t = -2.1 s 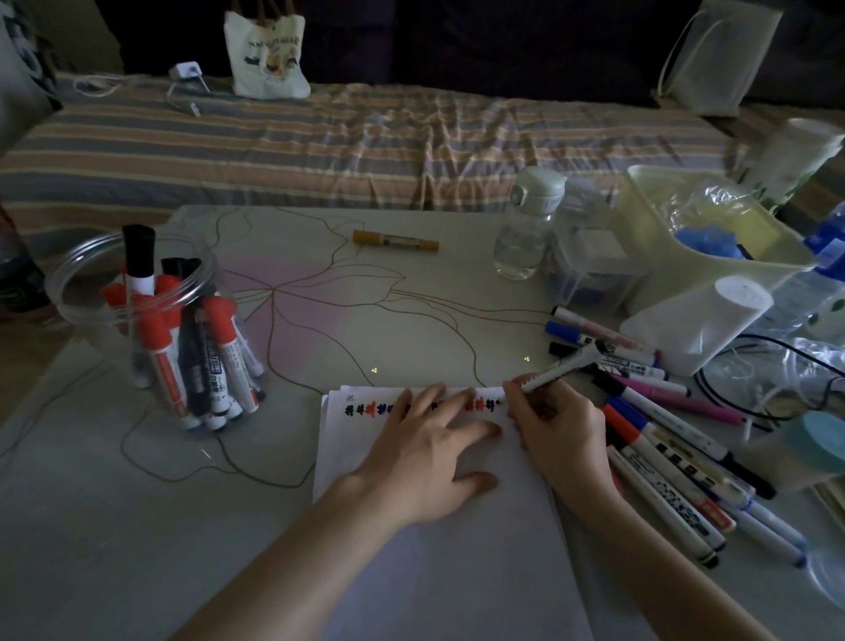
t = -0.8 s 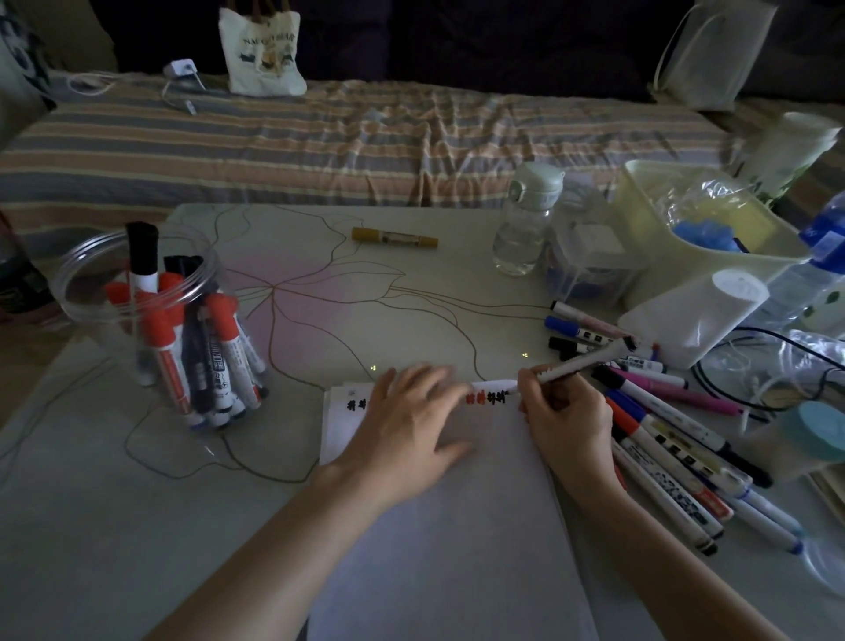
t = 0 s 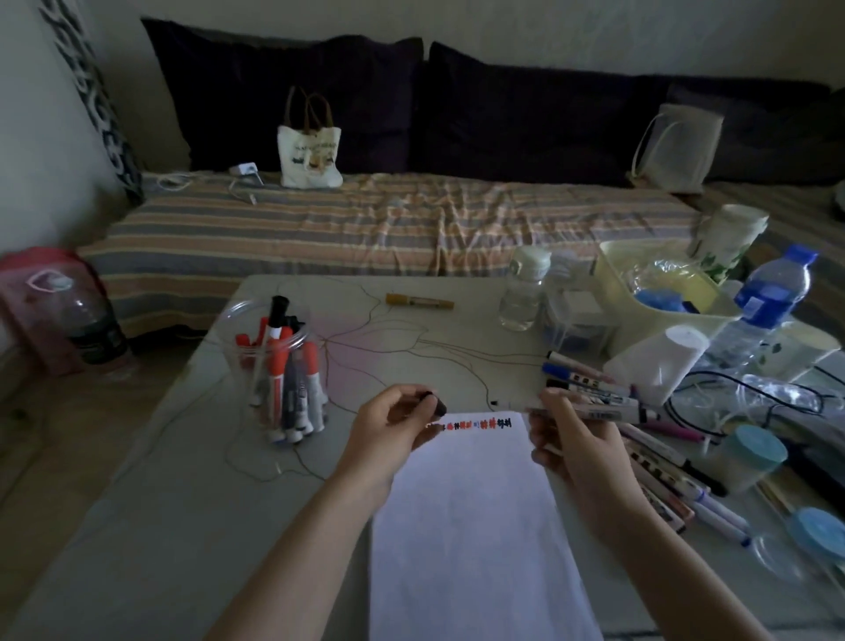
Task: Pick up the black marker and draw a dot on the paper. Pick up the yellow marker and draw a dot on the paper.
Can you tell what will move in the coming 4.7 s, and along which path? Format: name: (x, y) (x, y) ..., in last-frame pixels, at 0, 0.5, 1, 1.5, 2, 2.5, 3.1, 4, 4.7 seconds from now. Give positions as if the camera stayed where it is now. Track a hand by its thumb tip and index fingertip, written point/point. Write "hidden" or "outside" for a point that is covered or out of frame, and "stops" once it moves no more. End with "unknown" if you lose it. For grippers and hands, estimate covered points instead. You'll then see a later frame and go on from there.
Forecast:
white marker with black tip: (594, 412) (552, 408) (540, 418) (402, 398) (175, 283) (214, 324) (248, 360) stops
black marker cap: (437, 408) (454, 396) (469, 407) (368, 367) (100, 229) (176, 281) (238, 323) stops
yellow marker: (421, 301) (421, 301) (421, 301) (421, 301) (421, 301) (421, 301) (421, 301) (413, 325) (451, 395)
yellow marker cap: (396, 299) (396, 299) (396, 299) (396, 299) (396, 299) (396, 299) (396, 299) (391, 324) (426, 378)
left hand: (431, 403)/(435, 399) (440, 394)/(454, 391) (455, 401)/(464, 401) (365, 375)/(357, 361) (109, 235)/(83, 225) (253, 298)/(243, 295) (415, 400)/(406, 374) (418, 401)/(403, 373) (438, 378)/(441, 353)
right hand: (539, 395)/(534, 406) (517, 391)/(511, 407) (513, 405)/(508, 417) (430, 445)/(426, 432) (376, 401)/(368, 410) (447, 423)/(442, 426) (475, 367)/(466, 342) (407, 327)/(422, 300) (451, 392)/(458, 422)

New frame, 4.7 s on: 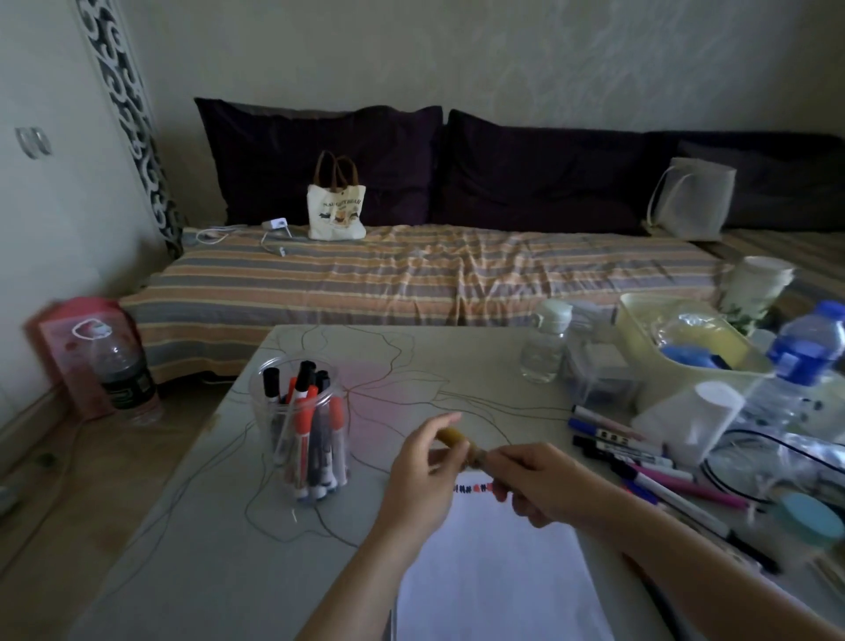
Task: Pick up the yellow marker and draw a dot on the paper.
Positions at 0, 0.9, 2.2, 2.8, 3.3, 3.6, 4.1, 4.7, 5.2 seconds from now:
yellow marker: (478, 457) (572, 485) (597, 461) (598, 464) (602, 461) (632, 452) (671, 513) (629, 514) (597, 503)
yellow marker cap: (452, 437) (478, 486) hidden hidden hidden hidden (525, 496) (552, 505) (536, 491)
left hand: (464, 438)/(467, 413) (489, 486)/(485, 467) (541, 568)/(544, 503) (542, 567)/(544, 502) (542, 562)/(542, 504) (484, 509)/(496, 487) (510, 485)/(501, 479) (531, 492)/(535, 494) (519, 483)/(517, 476)
right hand: (478, 454)/(486, 486) (578, 463)/(558, 431) (553, 471)/(563, 492) (556, 473)/(564, 491) (562, 475)/(568, 492) (579, 446)/(582, 445) (637, 474)/(638, 504) (593, 484)/(588, 511) (594, 477)/(567, 504)

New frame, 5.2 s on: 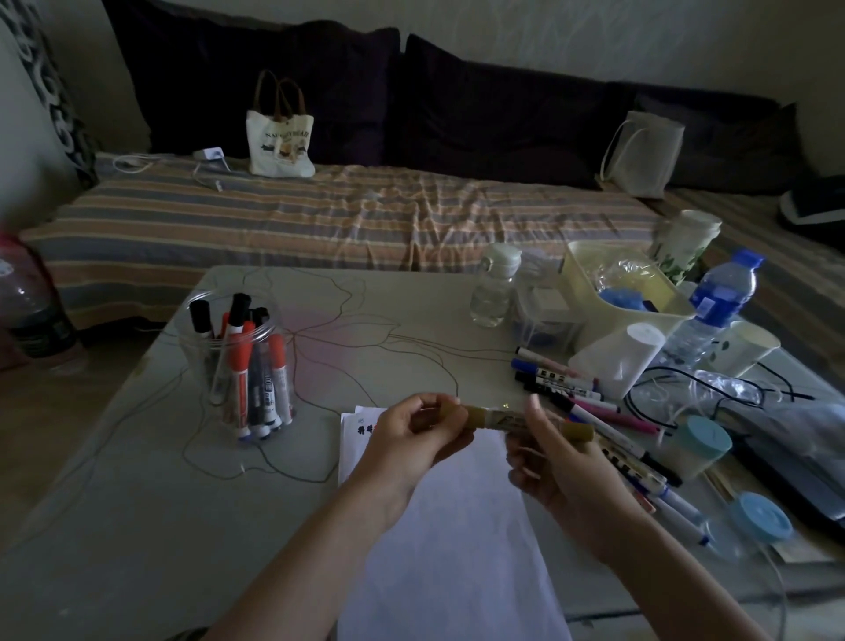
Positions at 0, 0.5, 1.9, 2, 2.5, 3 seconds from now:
yellow marker: (528, 424) (534, 441) (520, 437) (520, 437) (520, 437) hidden
yellow marker cap: (474, 416) (516, 421) (514, 426) (514, 426) (514, 426) hidden
clear plastic jar of markers: (240, 367) (240, 367) (240, 367) (236, 371) (236, 378) (263, 393)
left hand: (460, 413)/(458, 406) (448, 431)/(446, 407) (227, 353)/(232, 283) (218, 347)/(226, 309) (254, 352)/(238, 360) (260, 372)/(276, 355)
right hand: (528, 404)/(503, 429) (530, 441)/(539, 455) (194, 393)/(275, 279) (191, 384)/(276, 281) (194, 390)/(263, 301) (250, 417)/(272, 311)

